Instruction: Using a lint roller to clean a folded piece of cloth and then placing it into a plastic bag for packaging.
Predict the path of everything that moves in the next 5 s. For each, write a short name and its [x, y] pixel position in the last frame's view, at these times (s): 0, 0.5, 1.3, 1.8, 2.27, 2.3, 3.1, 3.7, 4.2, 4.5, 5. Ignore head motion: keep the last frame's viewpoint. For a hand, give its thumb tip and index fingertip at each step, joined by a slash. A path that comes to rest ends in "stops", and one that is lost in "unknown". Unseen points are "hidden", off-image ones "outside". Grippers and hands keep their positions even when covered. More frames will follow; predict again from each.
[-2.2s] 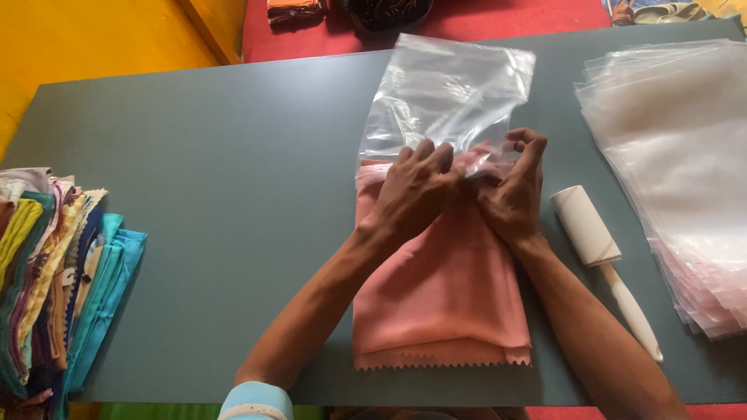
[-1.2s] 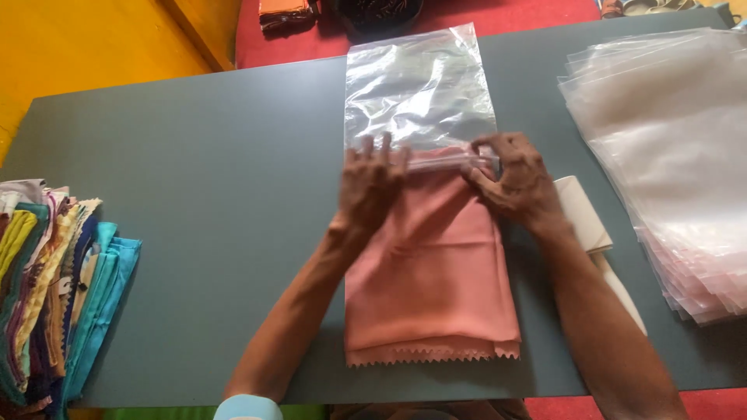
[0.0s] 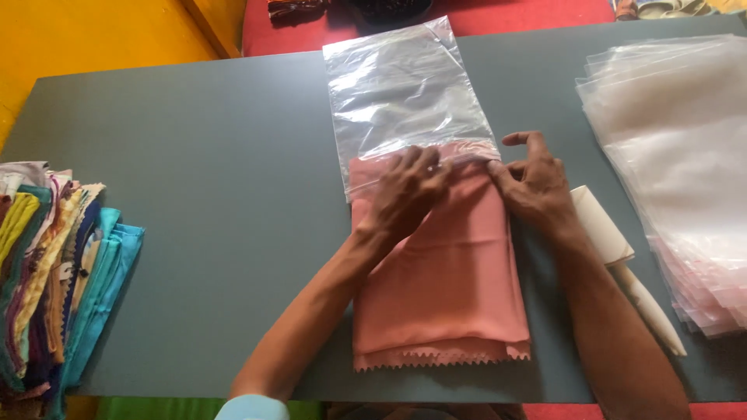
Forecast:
folded pink cloth: [437, 257] [437, 259] [434, 257] [438, 255] [438, 253] [439, 255] [436, 258] [436, 265] stops
clear plastic bag: [409, 107] [401, 106] [398, 106] [398, 102] [396, 103] [396, 104] [420, 112] [429, 118] [437, 121] [440, 123] [430, 121]
left hand: [439, 184]/[443, 173] [431, 179]/[439, 161] [423, 182]/[433, 161] [411, 200]/[426, 159] [386, 196]/[399, 166] [384, 199]/[392, 170] [359, 198]/[348, 182] [356, 207]/[356, 193] [341, 210]/[344, 215] [351, 206]/[354, 206] [350, 216]/[353, 218]
right hand: [492, 165]/[505, 141] [465, 180]/[481, 162] [410, 218]/[401, 191] [414, 215]/[409, 176] [484, 156]/[480, 146] [487, 157]/[481, 148] [515, 177]/[506, 179] [518, 195]/[516, 194] [499, 184]/[516, 179] [396, 252]/[390, 219] [374, 250]/[372, 212]

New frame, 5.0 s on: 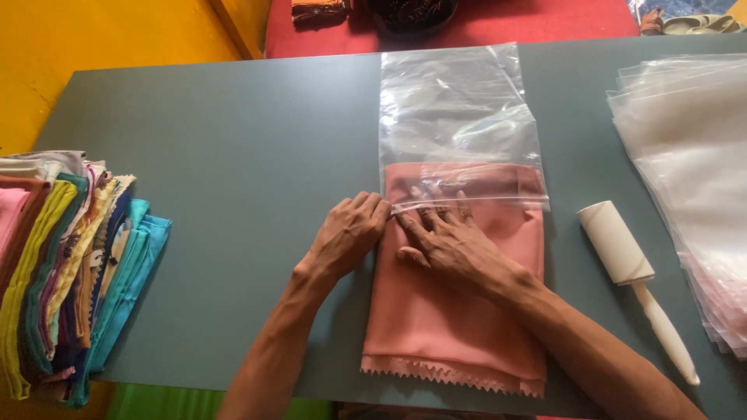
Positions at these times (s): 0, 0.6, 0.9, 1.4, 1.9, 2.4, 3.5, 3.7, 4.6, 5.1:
folded pink cloth: [458, 273] [460, 273] [462, 272] [460, 268] [460, 267] [461, 268] [456, 285] stops
clear plastic bag: [460, 126] [439, 125] [440, 128] [433, 131] [439, 133] [443, 136] [445, 149] stops
left hand: [374, 217]/[378, 219] [425, 222]/[427, 207] [487, 205]/[509, 176] [483, 218]/[508, 180] [472, 210]/[516, 182] [484, 229]/[514, 185] [410, 250]/[416, 228] [405, 245]/[411, 232] [483, 371]/[506, 352] outside/[535, 418]
right hand: [399, 252]/[397, 214] [464, 243]/[469, 210] [509, 233]/[524, 203] [480, 242]/[496, 201] [476, 256]/[492, 213] [485, 249]/[491, 219] [515, 238]/[512, 224] [500, 250]/[494, 240] [503, 276]/[495, 274] [500, 288]/[504, 289]

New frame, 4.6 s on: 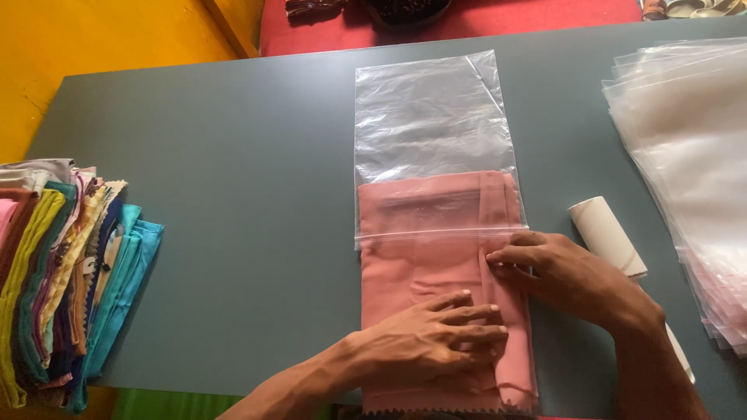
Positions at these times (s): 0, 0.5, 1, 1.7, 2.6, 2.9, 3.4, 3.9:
folded pink cloth: [445, 287] [446, 289] [447, 288] [444, 275] [445, 264] [444, 260] [440, 253] [439, 234]
clear plastic bag: [437, 149] [437, 149] [437, 150] [437, 140] [425, 135] [425, 137] [427, 133] [429, 126]
left hand: [476, 373]/[499, 353] outside/[529, 419] [388, 239]/[388, 234] [365, 240]/[392, 212] [399, 239]/[404, 207] [457, 227]/[476, 202] [465, 228]/[490, 202] [470, 225]/[496, 196]
right hand: [497, 275]/[489, 273] [494, 287]/[498, 288] [442, 294]/[424, 268] [404, 283]/[393, 242] [441, 283]/[431, 252] [459, 269]/[463, 240] [444, 289]/[460, 223] [455, 263]/[461, 213]

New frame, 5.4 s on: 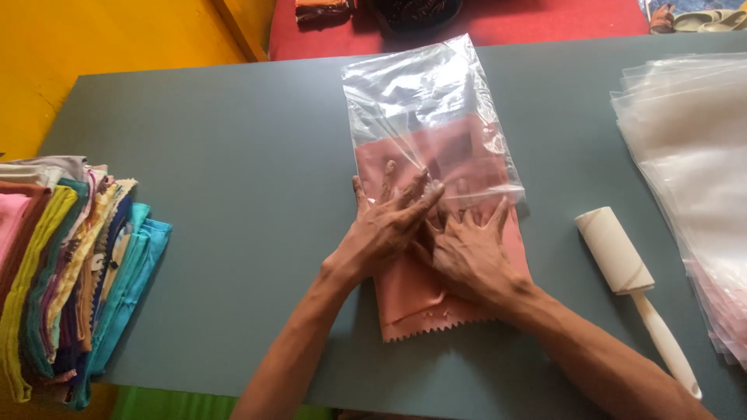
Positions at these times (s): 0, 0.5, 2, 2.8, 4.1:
folded pink cloth: [441, 224] [438, 207] [447, 227] [454, 212] [431, 256]
clear plastic bag: [427, 131] [419, 123] [432, 147] [447, 135] [398, 185]
left hand: [419, 220]/[442, 186] [421, 215]/[443, 183] [452, 253]/[465, 203] [388, 239]/[383, 238] [506, 240]/[500, 230]
right hand: [408, 249]/[410, 216] [405, 230]/[408, 196] [429, 246]/[427, 224] [420, 258]/[417, 207] [420, 275]/[416, 248]

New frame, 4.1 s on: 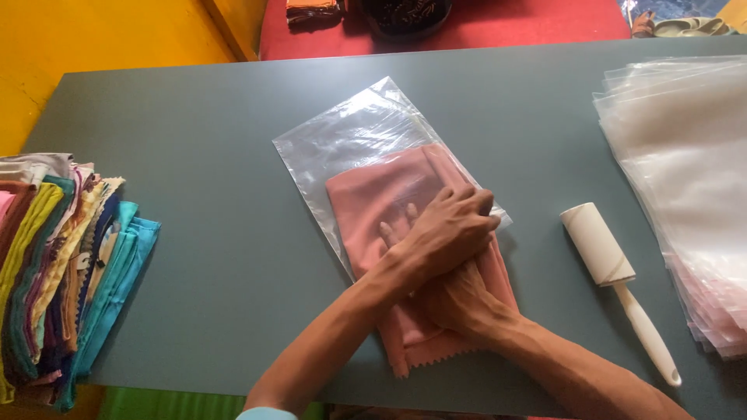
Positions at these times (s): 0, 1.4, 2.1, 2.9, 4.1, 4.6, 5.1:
folded pink cloth: [420, 254] [420, 177] [408, 152] [410, 150] [417, 159] [418, 151] [422, 153]
clear plastic bag: [388, 184] [422, 149] [412, 142] [415, 149] [420, 151] stops
left hand: [493, 238]/[487, 228] [453, 239]/[469, 221] [468, 258]/[486, 223] [394, 192]/[382, 156] [384, 203]/[378, 168] [411, 232]/[404, 195] [397, 246]/[384, 242]
right hand: [410, 273]/[406, 247] [386, 256]/[395, 230] [422, 224]/[430, 197] [413, 199]/[438, 145] [394, 233]/[406, 167] [425, 232]/[443, 236] [440, 245]/[455, 245]

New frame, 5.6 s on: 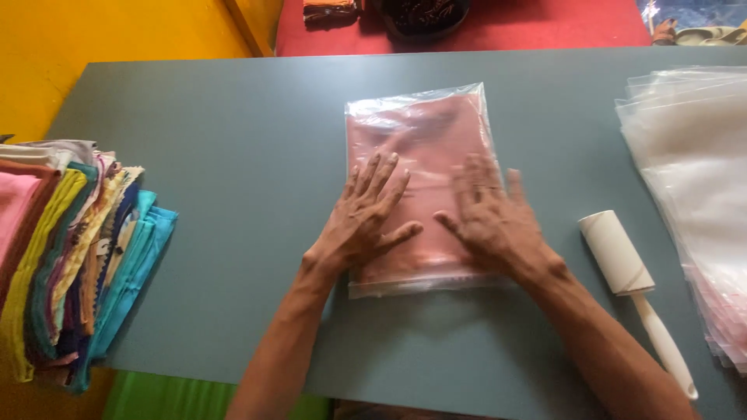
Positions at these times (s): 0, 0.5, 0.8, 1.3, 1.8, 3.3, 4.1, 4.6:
folded pink cloth: [425, 191] [438, 190] [439, 186] [430, 187] [429, 189] [435, 192] [430, 180] [424, 183]
left hand: [417, 228]/[405, 177] [418, 206]/[391, 150] [413, 220]/[390, 157] [420, 148]/[393, 113] [418, 157]/[396, 117] [422, 281]/[421, 278] [431, 281]/[447, 264] [418, 255]/[423, 221]
right hand: [436, 216]/[456, 172] [440, 182]/[458, 137] [447, 161]/[475, 125] [420, 131]/[434, 100] [425, 131]/[438, 104] [452, 306]/[459, 316] [390, 267]/[391, 253] [388, 260]/[385, 259]

